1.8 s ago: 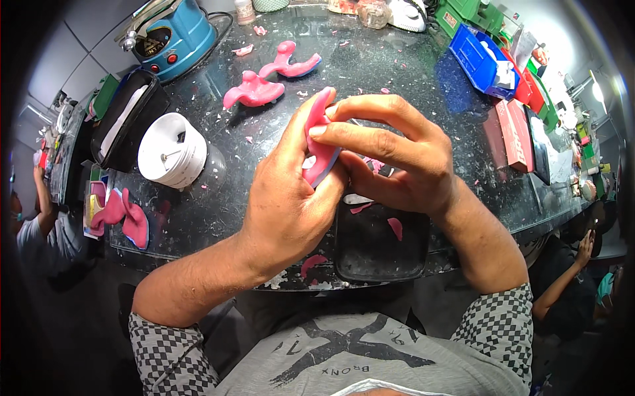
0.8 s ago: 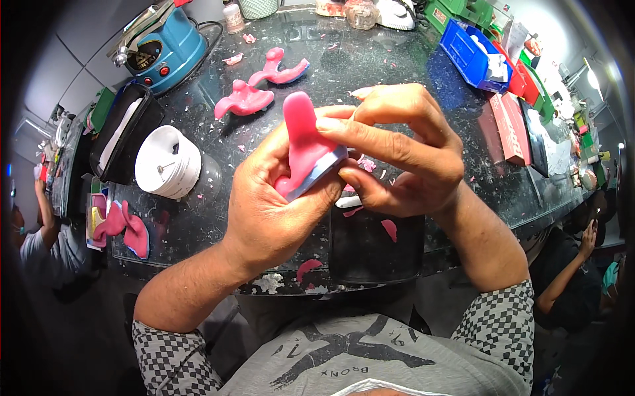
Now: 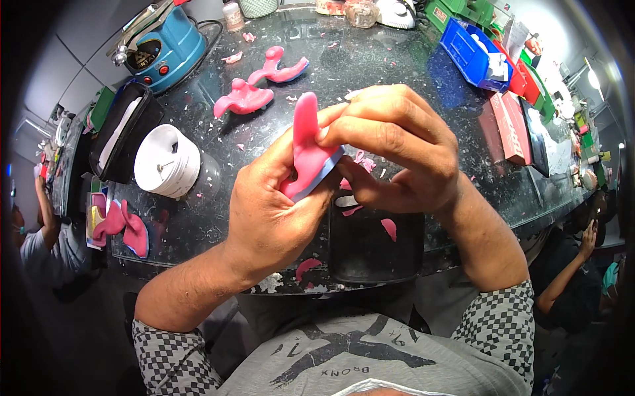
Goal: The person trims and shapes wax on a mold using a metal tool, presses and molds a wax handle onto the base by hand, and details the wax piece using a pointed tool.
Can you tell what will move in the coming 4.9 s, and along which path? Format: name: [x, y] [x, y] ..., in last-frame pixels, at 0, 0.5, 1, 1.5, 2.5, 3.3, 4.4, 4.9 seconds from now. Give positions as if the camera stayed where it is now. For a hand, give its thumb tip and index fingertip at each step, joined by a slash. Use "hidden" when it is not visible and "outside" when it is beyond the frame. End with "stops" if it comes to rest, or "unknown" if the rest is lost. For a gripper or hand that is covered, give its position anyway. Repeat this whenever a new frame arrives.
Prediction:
pink wax piece with handle on blue mold: [312, 153] [312, 151] [309, 150] [309, 154] [349, 200] [342, 179] [340, 176] [338, 172]
left hand: [340, 175]/[335, 108] [336, 172]/[330, 108] [330, 169]/[325, 109] [332, 165]/[325, 113] [355, 222]/[361, 196] [360, 207]/[364, 174] [358, 203]/[362, 177] [356, 198]/[359, 169]
right hand: [346, 151]/[327, 130] [344, 156]/[325, 132] [341, 159]/[317, 133] [338, 158]/[314, 136] [384, 194]/[362, 170] [360, 179]/[351, 139] [357, 147]/[335, 118] [361, 148]/[343, 115]

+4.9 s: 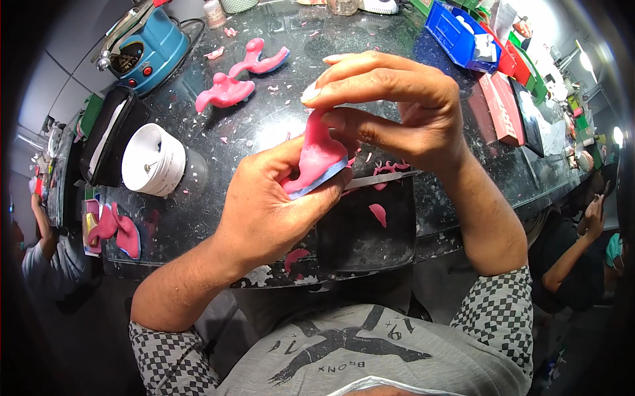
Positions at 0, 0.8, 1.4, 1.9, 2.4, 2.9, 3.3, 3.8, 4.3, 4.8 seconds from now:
pink wax piece with handle on blue mold: [319, 158] [291, 82] [272, 71] [283, 83] [274, 78] [240, 67] [251, 67] [303, 113] [249, 86] [250, 90]
thin pointed metal tool: hidden hidden hidden hidden hidden hidden hidden [347, 60] [314, 93] [305, 105]
left hand: [341, 184]/[342, 154] [316, 115]/[274, 60] [248, 78]/[298, 59] [262, 87]/[310, 77] [253, 88]/[298, 61] [256, 72]/[263, 51] [258, 71]/[278, 61] [328, 131]/[328, 107] [263, 98]/[278, 79] [253, 98]/[283, 88]
right hand: [341, 132]/[317, 98] [332, 83]/[313, 80] [352, 42]/[347, 44] [333, 67]/[338, 66] [329, 87]/[335, 76] [336, 92]/[338, 81] [358, 38]/[344, 27] [355, 57]/[336, 31] [345, 85]/[329, 63] [334, 100]/[325, 75]

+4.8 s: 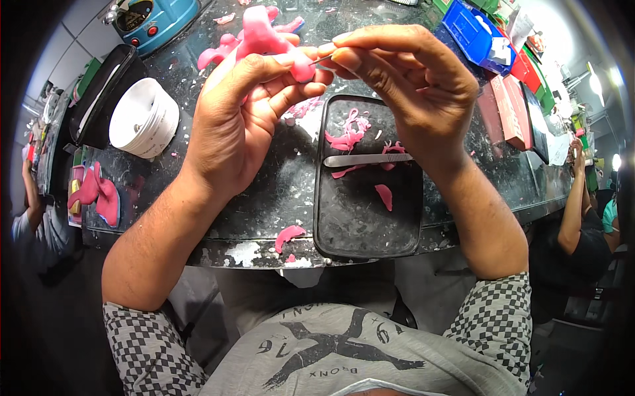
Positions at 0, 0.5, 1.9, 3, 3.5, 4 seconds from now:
pink wax piece with handle on blue mold: [264, 41] [262, 38] [264, 47] [267, 47] [274, 47] [277, 45]
thin pointed metal tool: [323, 58] [333, 56] [327, 74] [333, 64] [326, 64] [327, 61]
left hand: [267, 48]/[299, 44] [269, 61]/[278, 13] [280, 76]/[298, 21] [284, 66]/[305, 35] [286, 65]/[310, 43] [260, 45]/[307, 25]
right hand: [356, 58]/[350, 30] [370, 57]/[372, 30] [359, 71]/[365, 37] [363, 66]/[362, 28] [355, 71]/[348, 38] [352, 68]/[349, 31]

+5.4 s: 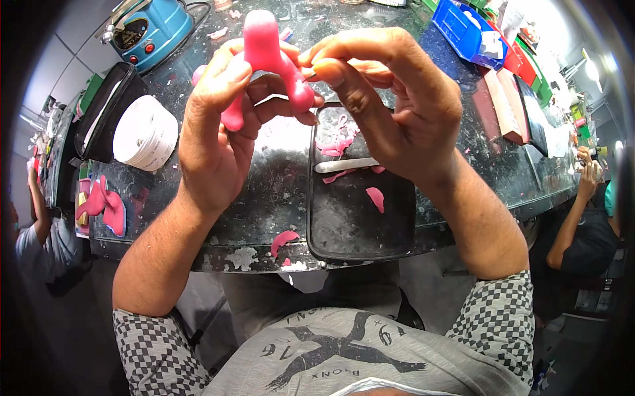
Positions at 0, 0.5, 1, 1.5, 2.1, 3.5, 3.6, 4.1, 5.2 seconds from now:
pink wax piece with handle on blue mold: [265, 59] [263, 61] [256, 57] [253, 56] [250, 52] [249, 56] [247, 56] [252, 53] [278, 47]
thin pointed metal tool: [310, 76] [304, 85] [308, 82] [303, 82] [300, 84] [308, 64] [301, 68] [319, 47] [314, 53]
left hand: [213, 67]/[283, 44] [244, 76]/[282, 45] [265, 79]/[282, 45] [274, 88]/[287, 46] [265, 76]/[283, 40] [222, 68]/[268, 43] [231, 67]/[272, 45] [203, 62]/[279, 23] [238, 46]/[285, 41]
right hand: [328, 73]/[322, 46] [319, 80]/[314, 58] [328, 79]/[324, 48] [320, 85]/[314, 59] [316, 87]/[318, 58] [336, 65]/[319, 41] [334, 71]/[318, 46] [345, 48]/[342, 27] [333, 60]/[326, 40]

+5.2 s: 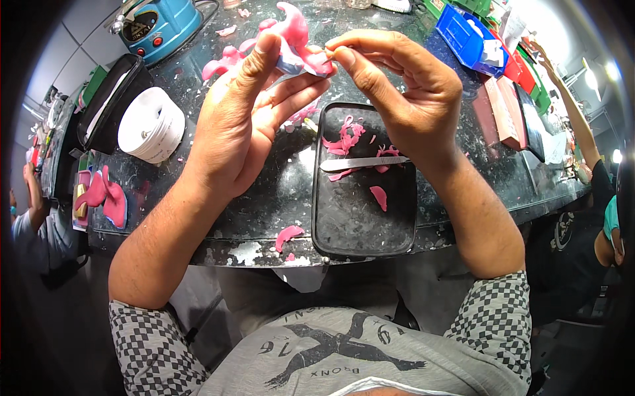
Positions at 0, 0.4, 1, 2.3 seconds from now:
thin pointed metal tool: [328, 53] [323, 62] [326, 59] [325, 72]
left hand: [258, 40]/[300, 40] [263, 41]/[293, 41] [260, 36]/[295, 45] [246, 34]/[286, 49]
right hand: [346, 61]/[341, 41] [337, 69]/[333, 47] [347, 62]/[340, 44] [336, 73]/[334, 53]

